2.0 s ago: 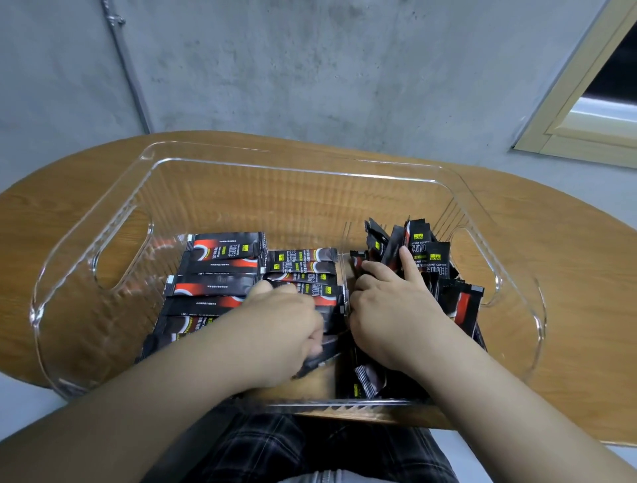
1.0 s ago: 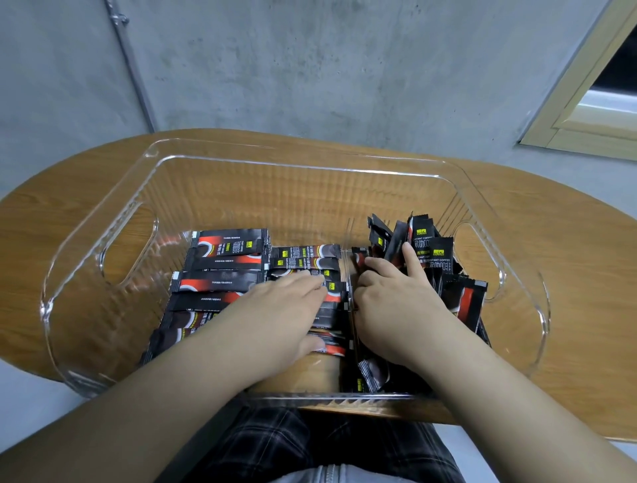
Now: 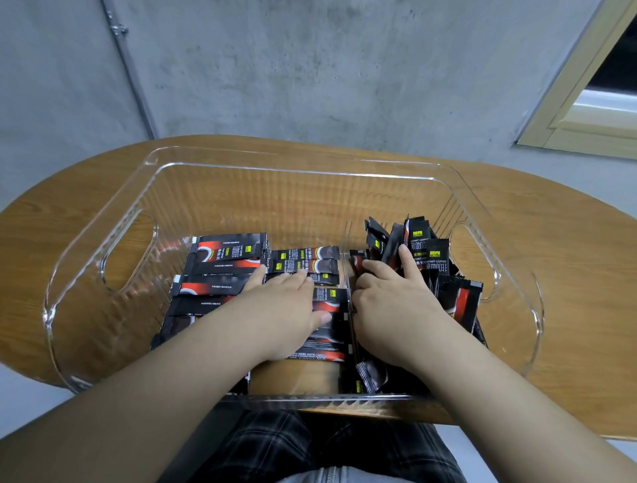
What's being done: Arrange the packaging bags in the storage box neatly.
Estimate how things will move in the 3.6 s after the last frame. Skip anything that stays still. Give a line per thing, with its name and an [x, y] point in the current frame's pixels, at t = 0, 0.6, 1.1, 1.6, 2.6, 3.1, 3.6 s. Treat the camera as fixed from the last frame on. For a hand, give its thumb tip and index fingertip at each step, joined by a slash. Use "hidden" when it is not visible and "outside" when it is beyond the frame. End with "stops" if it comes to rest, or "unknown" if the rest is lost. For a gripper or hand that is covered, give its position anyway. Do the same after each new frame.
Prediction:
left hand: [327, 308]/[312, 273] [318, 290]/[308, 272] [322, 297]/[304, 284] [328, 298]/[332, 270] [340, 348]/[343, 293] [323, 354]/[315, 331] [334, 359]/[331, 339]

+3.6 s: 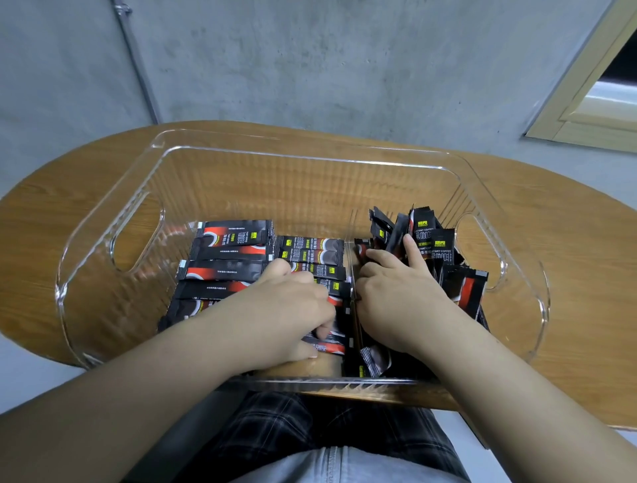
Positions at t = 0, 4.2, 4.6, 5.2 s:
black coffee sachet with cup print: hidden [362, 363] [319, 357] [328, 360]
left hand: [338, 344]/[335, 325] [370, 367]/[359, 332] [365, 327]/[363, 310] [281, 362]/[289, 391]
right hand: [353, 288]/[351, 279] [365, 295]/[366, 299] [360, 307]/[351, 298] [358, 316]/[361, 317]

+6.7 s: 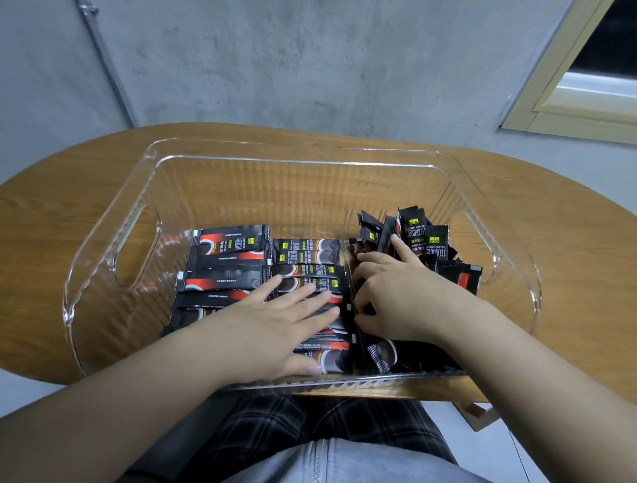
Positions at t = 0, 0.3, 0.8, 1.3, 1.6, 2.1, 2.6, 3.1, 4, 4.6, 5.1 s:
black and red coffee sachet: [368, 232] [368, 232] [371, 236] [368, 224] [336, 210] [285, 299] [321, 227] [324, 241] [315, 240] [309, 242] [304, 244]
black coffee sachet with cup print: [383, 354] [383, 354] [383, 354] [383, 354] [383, 354] [383, 354] [383, 354] [383, 354] [383, 354] [383, 354] [349, 346]
left hand: [331, 366]/[343, 300] [336, 287]/[345, 257] [367, 234]/[385, 224] [348, 212]/[353, 213] [298, 197]/[303, 198] [251, 301]/[255, 296] [297, 224]/[315, 215] [311, 230]/[302, 215] [311, 253]/[320, 241] [353, 272]/[335, 275] [343, 332]/[322, 343]
right hand: [349, 309]/[352, 310] [349, 310]/[349, 307] [349, 308]/[347, 301] [350, 307]/[348, 300] [348, 308]/[345, 304] [349, 311]/[347, 307] [348, 309]/[346, 305] [348, 307]/[344, 302] [331, 303]/[329, 294] [338, 308]/[332, 286] [334, 301]/[332, 294]

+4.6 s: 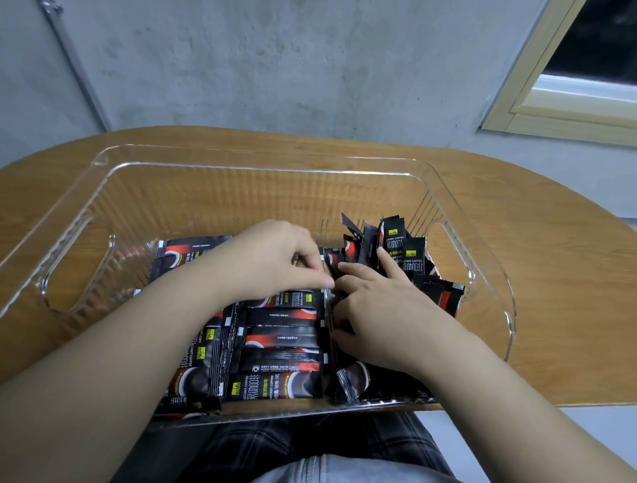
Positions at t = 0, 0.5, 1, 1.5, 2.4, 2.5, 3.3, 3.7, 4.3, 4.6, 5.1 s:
black coffee sachet with cup print: [353, 379] [336, 361] [286, 268] [301, 273] [290, 272] stops
black coffee sachet with cup print: hidden hidden [347, 372] [347, 372] [350, 384] [350, 385] [299, 335] [291, 293] [276, 279] [281, 286] [284, 300]
left hand: [339, 281]/[319, 285] [329, 346]/[307, 358] [257, 243]/[259, 266] [309, 280]/[300, 255] [362, 364]/[332, 378] [359, 365]/[324, 384] [256, 297]/[255, 311] [244, 267]/[251, 274] [227, 260]/[235, 277] [228, 274]/[233, 294] [242, 273]/[248, 286]
right hand: [323, 319]/[317, 295] [319, 312]/[318, 303] [318, 312]/[321, 305] [318, 312]/[320, 308] [325, 308]/[320, 306] [325, 309]/[320, 306] [322, 308]/[325, 307] [322, 310]/[321, 301] [321, 311]/[324, 308] stops

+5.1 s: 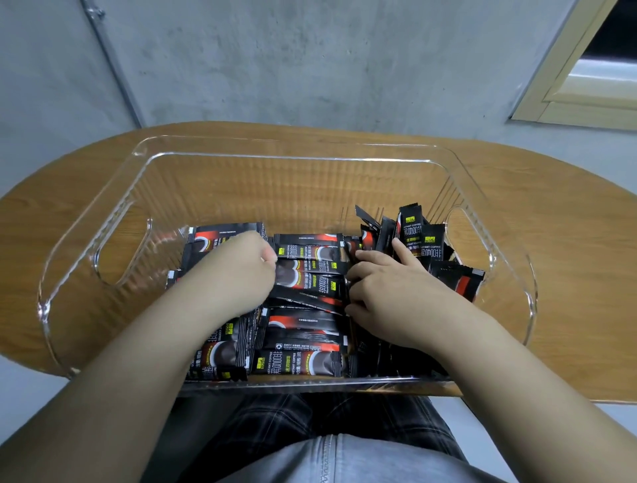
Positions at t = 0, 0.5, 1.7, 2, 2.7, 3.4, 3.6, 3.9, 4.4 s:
black coffee sachet with cup print: [305, 279] [321, 284] [332, 278] stops
black coffee sachet with cup print: [368, 218] [368, 218] [369, 224] [319, 245] [303, 320] [319, 319] [307, 317] stops
left hand: [265, 257]/[271, 269] [317, 276]/[308, 273] [347, 211]/[349, 209] [294, 240]/[293, 242] [263, 301]/[257, 304] [325, 319]/[318, 313] [340, 264]/[335, 259] [410, 223]/[423, 208] [437, 209]/[436, 211]
right hand: [339, 299]/[341, 295] [340, 299]/[343, 297] [341, 294]/[341, 290] [342, 292]/[340, 290] [353, 293]/[341, 290] [347, 292]/[341, 285] [344, 294]/[341, 285] [341, 296]/[340, 276] [344, 297]/[341, 278]

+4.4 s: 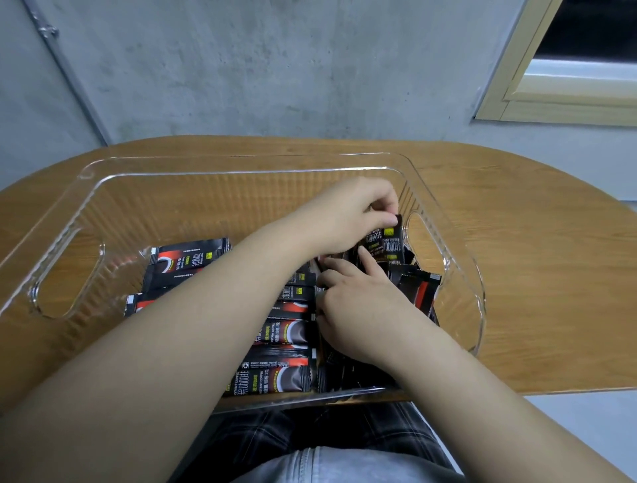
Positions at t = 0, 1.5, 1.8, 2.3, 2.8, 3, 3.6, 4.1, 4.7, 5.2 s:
black and red coffee sachet: hidden [334, 366] [337, 367] [287, 368] [292, 364] [292, 374] [287, 373] hidden hidden hidden
left hand: [396, 215]/[394, 217] [334, 373]/[322, 364] [327, 360]/[313, 365] [253, 343]/[243, 354] [307, 374]/[306, 347] [305, 380]/[306, 356] [296, 383]/[290, 358] [340, 371]/[330, 359] [327, 359]/[319, 360] [325, 342]/[320, 349]
right hand: [311, 308]/[310, 289] [313, 304]/[306, 294] [317, 302]/[307, 293] [322, 305]/[313, 297] [320, 302]/[310, 293] [319, 304]/[309, 293] [318, 305]/[313, 297] [322, 303]/[309, 295] [332, 302]/[312, 295] [327, 299]/[313, 295]

